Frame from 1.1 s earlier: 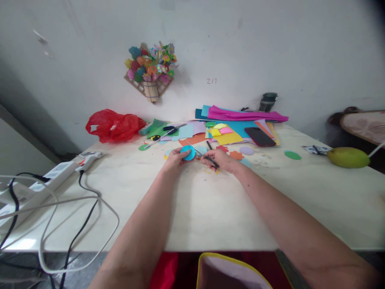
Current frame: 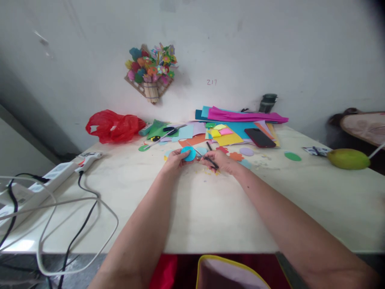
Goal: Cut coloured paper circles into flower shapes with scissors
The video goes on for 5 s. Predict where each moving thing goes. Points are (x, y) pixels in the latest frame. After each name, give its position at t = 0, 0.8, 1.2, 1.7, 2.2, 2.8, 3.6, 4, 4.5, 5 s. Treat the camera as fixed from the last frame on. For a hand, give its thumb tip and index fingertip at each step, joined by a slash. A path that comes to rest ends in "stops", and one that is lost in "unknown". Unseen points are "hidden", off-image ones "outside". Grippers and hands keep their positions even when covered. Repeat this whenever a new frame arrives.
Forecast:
right hand: (204, 161)/(202, 161) (202, 165)/(207, 166) (204, 166)/(206, 167) (202, 168)/(204, 166) stops

